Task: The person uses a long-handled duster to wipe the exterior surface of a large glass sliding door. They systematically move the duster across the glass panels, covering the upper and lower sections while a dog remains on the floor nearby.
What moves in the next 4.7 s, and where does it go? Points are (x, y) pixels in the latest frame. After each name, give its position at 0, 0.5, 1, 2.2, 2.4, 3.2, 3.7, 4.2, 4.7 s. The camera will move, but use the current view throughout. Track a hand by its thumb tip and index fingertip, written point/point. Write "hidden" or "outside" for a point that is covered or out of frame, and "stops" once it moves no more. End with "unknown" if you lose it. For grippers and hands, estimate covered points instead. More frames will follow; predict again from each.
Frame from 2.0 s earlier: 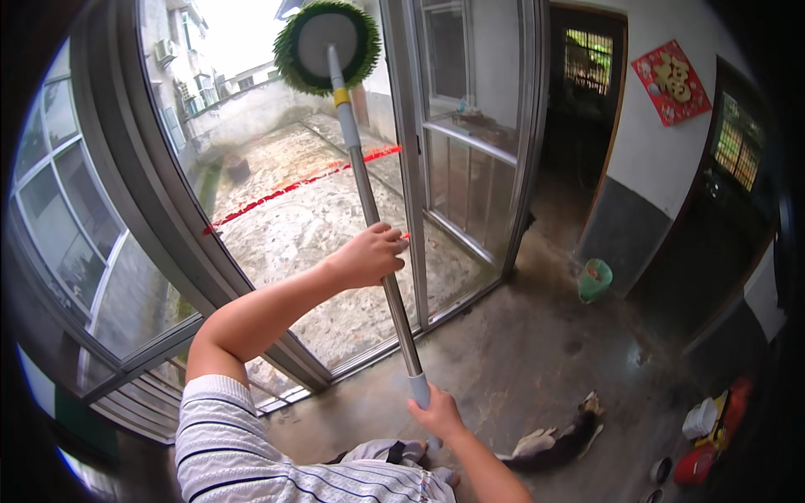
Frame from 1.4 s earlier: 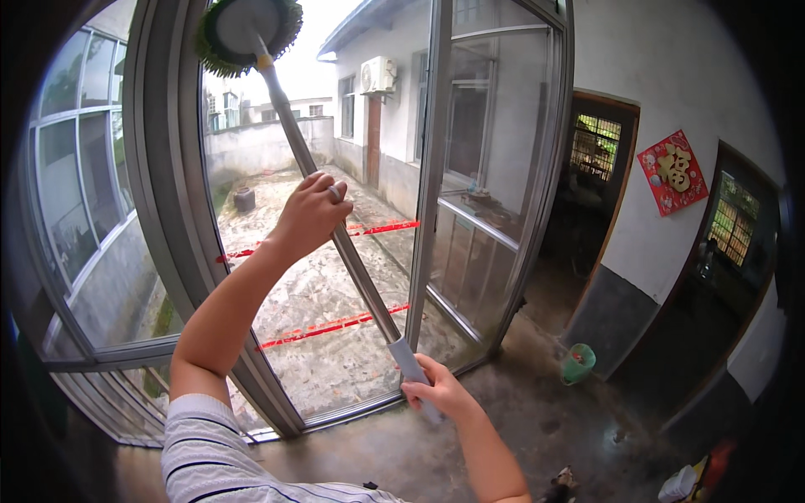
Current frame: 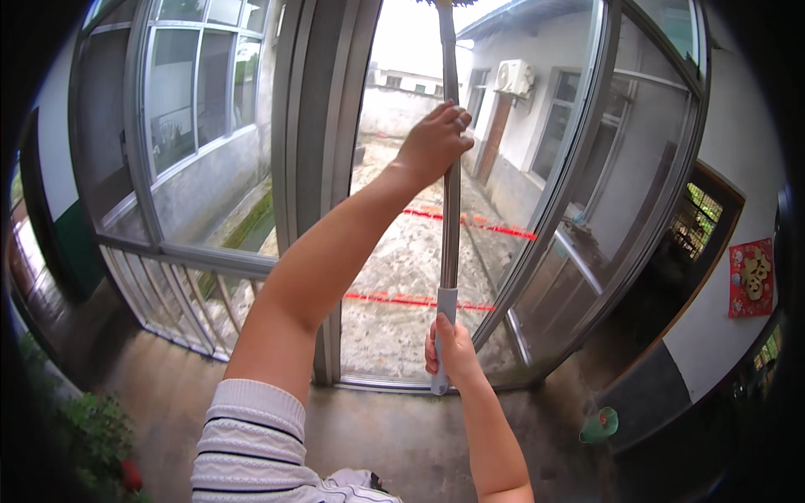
long-handled duster with round green head: (452, 138) (433, 197) (391, 258) (437, 290) (440, 247) (433, 223) (438, 227) (443, 208) (406, 251)
left hand: (457, 145)/(465, 144) (439, 198)/(445, 195) (386, 313)/(390, 306) (421, 381)/(426, 372) (422, 335)/(429, 328) (359, 381)/(391, 350) (361, 374)/(398, 346) (370, 344)/(401, 312) (339, 366)/(369, 340)
right hand: (439, 315)/(435, 336) (416, 377)/(412, 397) (348, 421)/(352, 430) (360, 466)/(368, 470) (362, 435)/(371, 441) (364, 402)/(375, 406) (364, 400)/(373, 404) (367, 369)/(374, 376) (331, 395)/(337, 402)

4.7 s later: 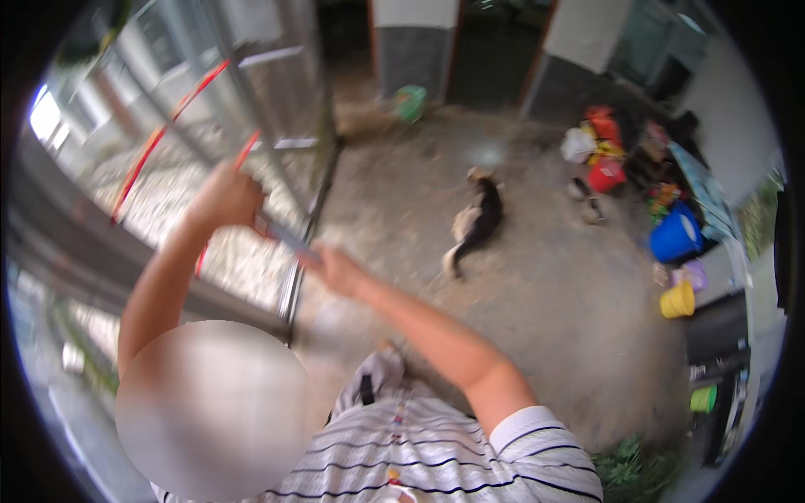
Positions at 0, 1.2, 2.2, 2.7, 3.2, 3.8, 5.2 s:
long-handled duster with round green head: (182, 136) (216, 200) (240, 210) (249, 240) (238, 238) (194, 196) (121, 19)
left hand: (267, 241)/(248, 206) (301, 349)/(290, 319) (298, 327)/(284, 292) (311, 351)/(297, 318) (321, 360)/(301, 325) (288, 331)/(265, 295) (178, 110)/(158, 69)
right hand: (299, 260)/(307, 263) (320, 349)/(328, 366) (314, 332)/(324, 353) (327, 357)/(338, 374) (335, 363)/(340, 374) (308, 335)/(316, 338) (205, 101)/(207, 137)

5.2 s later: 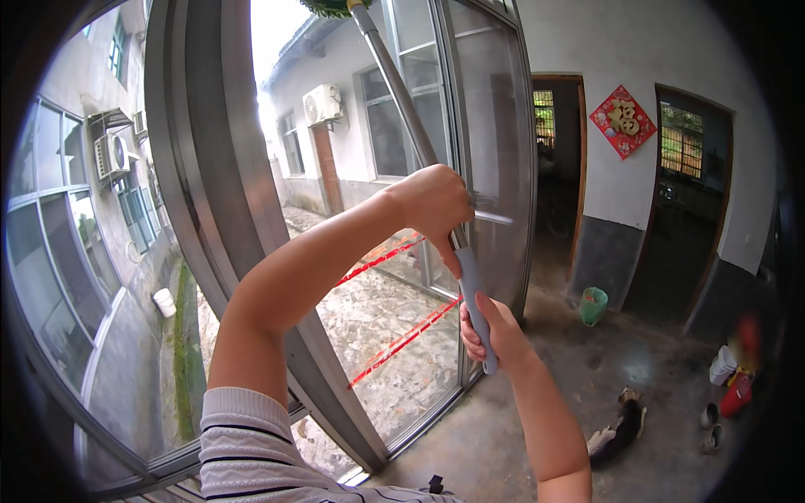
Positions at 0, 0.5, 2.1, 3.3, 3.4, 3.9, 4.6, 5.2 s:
long-handled duster with round green head: (415, 132) (448, 119) (478, 120) (444, 236) (410, 260) (447, 282) (425, 341) (463, 338)
left hand: (448, 275)/(440, 218) (465, 261)/(454, 207) (489, 225)/(482, 185) (472, 367)/(468, 328) (462, 381)/(455, 338) (449, 407)/(449, 368) (492, 471)/(486, 441) (502, 401)/(498, 397)
right hand: (485, 289)/(467, 318) (480, 278)/(480, 297) (503, 234)/(504, 256) (478, 382)/(479, 395) (469, 392)/(470, 395) (456, 420)/(458, 434) (498, 480)/(499, 475) (540, 474)/(546, 471)

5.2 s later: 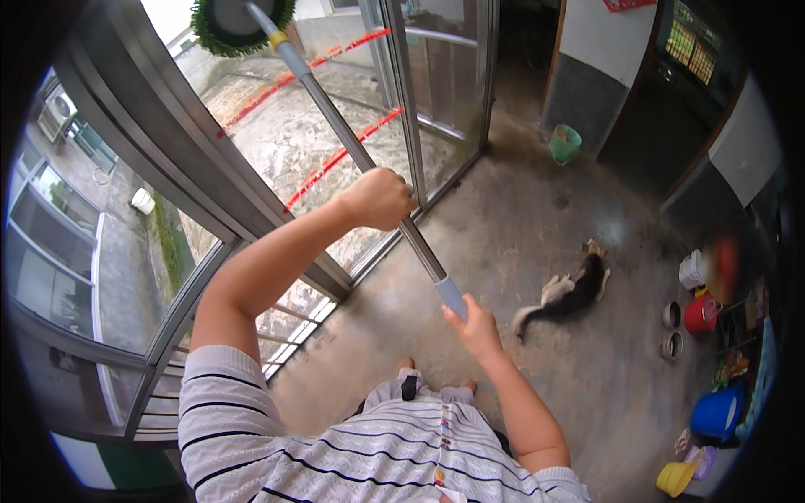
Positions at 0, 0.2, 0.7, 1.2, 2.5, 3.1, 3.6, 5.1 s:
long-handled duster with round green head: (350, 141) (369, 120) (361, 138) (318, 134) (296, 79) (407, 193) (434, 204) (406, 180)
left hand: (399, 211)/(394, 207) (400, 201)/(398, 196) (399, 231)/(398, 227) (382, 218)/(377, 215) (334, 129)/(333, 130) (426, 254)/(429, 252) (448, 258)/(450, 254) (429, 218)/(435, 215)
right hand: (446, 307)/(459, 306) (429, 305)/(444, 301) (425, 315)/(436, 310) (430, 300)/(445, 297) (371, 216)/(380, 216) (457, 332)/(467, 335) (473, 324)/(485, 325) (510, 324)/(509, 313)

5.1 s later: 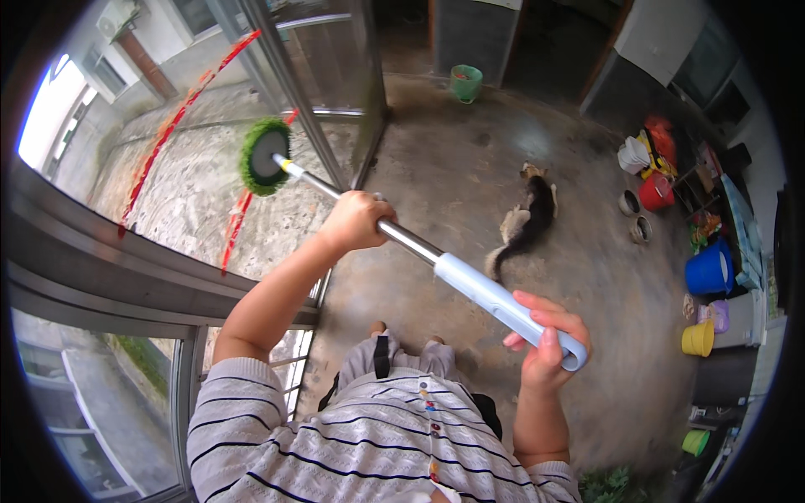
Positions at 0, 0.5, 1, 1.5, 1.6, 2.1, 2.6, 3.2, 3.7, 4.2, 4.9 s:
long-handled duster with round green head: (352, 204) (311, 201) (317, 237) (333, 273) (326, 289) (325, 287) (328, 301) (305, 291) (280, 283) (294, 265) (279, 206)
left hand: (387, 228)/(392, 223) (353, 227)/(352, 224) (365, 268)/(358, 266) (358, 291)/(358, 288) (366, 307)/(363, 306) (351, 301)/(354, 299) (367, 316)/(366, 315) (344, 287)/(337, 290) (353, 277)/(335, 293) (356, 250)/(338, 263) (357, 206)/(340, 223)
right hand: (550, 330)/(542, 316) (383, 308)/(382, 294) (425, 388)/(421, 376) (409, 385)/(407, 383) (445, 415)/(446, 415) (400, 394)/(396, 393) (444, 425)/(448, 424) (417, 453)/(422, 452) (452, 502)/(461, 500) (437, 463)/(442, 462) (485, 454)/(478, 445)

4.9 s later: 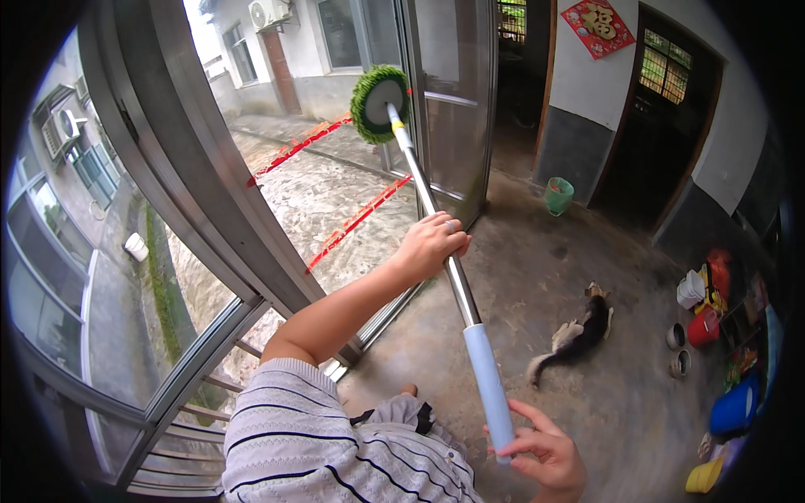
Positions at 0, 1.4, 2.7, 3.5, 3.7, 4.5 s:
long-handled duster with round green head: (430, 207) (430, 146) (390, 56) (378, 112) (339, 155) (372, 249)
left hand: (469, 239)/(454, 246) (456, 179)/(452, 172) (425, 193)/(415, 201) (427, 283)/(421, 299) (438, 328)/(432, 338) (392, 450)/(374, 458)
right hand: (512, 457)/(507, 448) (490, 317)/(502, 319) (370, 9)/outside (354, 70)/(365, 50) (309, 117)/(318, 83) (355, 228)/(354, 236)

